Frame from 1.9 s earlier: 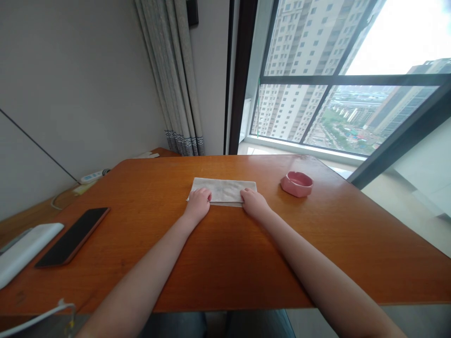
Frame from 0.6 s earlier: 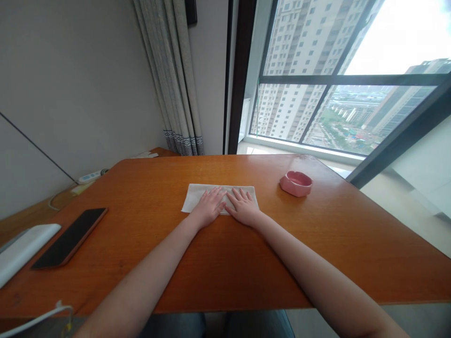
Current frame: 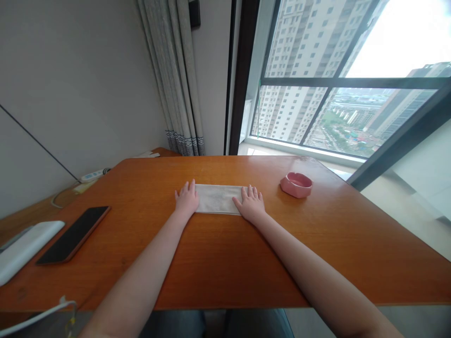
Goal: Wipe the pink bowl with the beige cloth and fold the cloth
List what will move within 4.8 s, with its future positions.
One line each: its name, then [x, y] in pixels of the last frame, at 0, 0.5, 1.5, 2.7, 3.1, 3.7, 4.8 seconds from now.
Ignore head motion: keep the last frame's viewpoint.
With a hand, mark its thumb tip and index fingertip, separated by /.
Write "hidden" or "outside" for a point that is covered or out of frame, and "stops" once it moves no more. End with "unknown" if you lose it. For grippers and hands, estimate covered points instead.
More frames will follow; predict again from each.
beige cloth: [219, 199] [221, 196] [217, 193] [220, 196] [221, 197] hidden [325, 223]
left hand: [197, 191]/[194, 181] [197, 194]/[195, 194] [210, 189]/[210, 184] [212, 190]/[214, 183] [215, 194]/[213, 185] [213, 197]/[212, 188] [219, 203]/[221, 207]
right hand: [234, 197]/[244, 187] [236, 195]/[243, 186] [223, 204]/[230, 189] [225, 202]/[223, 199] [225, 204]/[228, 203] unknown

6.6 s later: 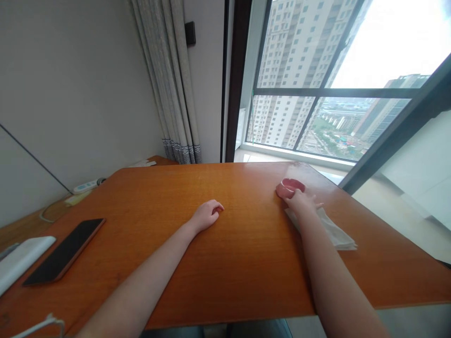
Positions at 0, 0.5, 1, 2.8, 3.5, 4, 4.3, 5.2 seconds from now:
beige cloth: [326, 229] [326, 229] [326, 229] [312, 227] [149, 241] [120, 244] stops
pink bowl: [290, 189] [283, 187] [224, 200] [153, 195] stops
left hand: [216, 213]/[224, 212] [216, 212]/[224, 212] [229, 220]/[230, 208] [169, 195]/[166, 187] [160, 247]/[169, 234] [184, 214]/[179, 212] [224, 202]/[224, 205] [225, 204]/[225, 208]
right hand: [287, 195]/[295, 191] [275, 192]/[280, 192] [224, 214]/[223, 211] [310, 212]/[312, 212] [229, 207]/[225, 204] [229, 203]/[230, 199] [230, 203]/[228, 200] [227, 205]/[221, 205]

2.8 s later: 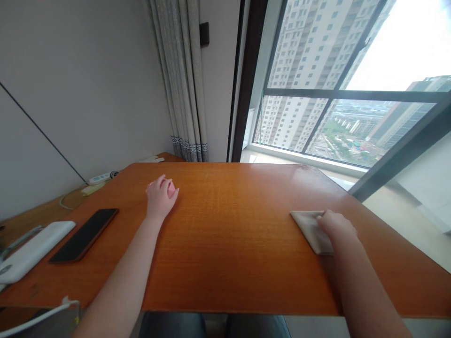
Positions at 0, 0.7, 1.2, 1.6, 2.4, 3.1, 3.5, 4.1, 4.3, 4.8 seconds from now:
beige cloth: [319, 231] [160, 231] [134, 232] [134, 232] [134, 232] [134, 232] [134, 232] [134, 232] [134, 232] [138, 232]
pink bowl: [163, 190] [161, 191] [161, 191] [161, 191] [161, 191] [161, 189] [169, 186] [227, 203] stops
left hand: [178, 190]/[175, 183] [169, 238]/[177, 228] [193, 209]/[188, 207] [230, 201]/[230, 203] [231, 203]/[231, 207] [174, 187]/[170, 191] [178, 189]/[174, 193] [232, 218]/[229, 216] [228, 210]/[231, 201] [122, 226]/[120, 223]
right hand: [316, 216]/[318, 216] [235, 206]/[232, 203] [236, 202]/[236, 198] [236, 202]/[234, 199] [233, 204]/[227, 204] [234, 205]/[227, 203] [232, 198]/[230, 192] [236, 193]/[230, 191] [236, 198]/[229, 192] [237, 198]/[230, 192]

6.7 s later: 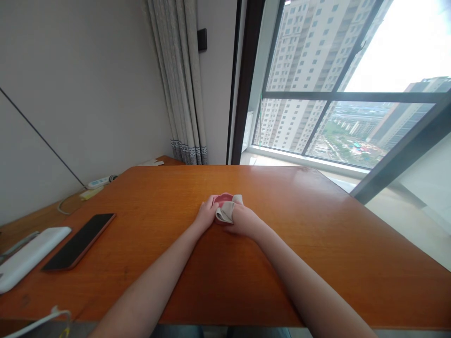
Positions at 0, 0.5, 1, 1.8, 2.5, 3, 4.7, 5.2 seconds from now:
beige cloth: [228, 210] [227, 204] [227, 203] [227, 205] [223, 207] [224, 206] [223, 209] [220, 203]
pink bowl: [223, 204] [219, 193] [222, 191] [218, 192] [216, 193] [216, 193] [215, 193] [212, 195]
left hand: [219, 202]/[220, 198] [218, 198]/[214, 198] [218, 197]/[210, 194] [218, 198]/[212, 195] [211, 198]/[210, 194] [213, 200]/[210, 192] [208, 194]/[209, 190] [209, 192]/[214, 190]
right hand: [223, 224]/[220, 211] [222, 208]/[218, 207] [224, 205]/[219, 205] [222, 205]/[220, 208] [222, 207]/[219, 208] [221, 207]/[219, 209] [223, 208]/[219, 207] [219, 213]/[216, 194]

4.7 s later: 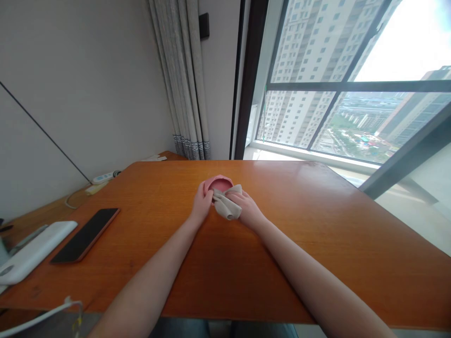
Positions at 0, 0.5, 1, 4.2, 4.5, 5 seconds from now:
beige cloth: [228, 205] [225, 198] [245, 190] [237, 194] [229, 197] [236, 193]
pink bowl: [219, 189] [216, 190] [230, 193] [228, 204] [221, 202] [223, 198]
left hand: [212, 190]/[213, 185] [213, 187]/[218, 185] [214, 185]/[228, 185] [221, 189]/[225, 188] [216, 187]/[221, 186] [213, 188]/[220, 186]
right hand: [228, 204]/[223, 202] [223, 209]/[221, 189] [238, 192]/[240, 180] [234, 197]/[236, 184] [227, 205]/[225, 190] unknown

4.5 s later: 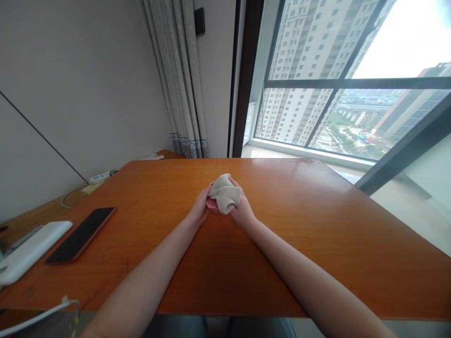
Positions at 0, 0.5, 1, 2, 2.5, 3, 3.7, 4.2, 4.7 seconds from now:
beige cloth: [225, 194] [232, 191] [238, 187] [237, 185] [237, 184] [241, 182] [237, 182] [243, 180] [242, 182]
pink bowl: [218, 200] [220, 196] [220, 188] [222, 197] [224, 199] [228, 195] [226, 195] [226, 190] [218, 188]
left hand: [212, 185]/[218, 184] [209, 186]/[217, 184] [219, 190]/[218, 183] [214, 185]/[219, 182] [218, 187]/[225, 185] [218, 186]/[228, 185] [220, 188]/[225, 183] [216, 185]/[223, 180] [214, 184]/[216, 177]

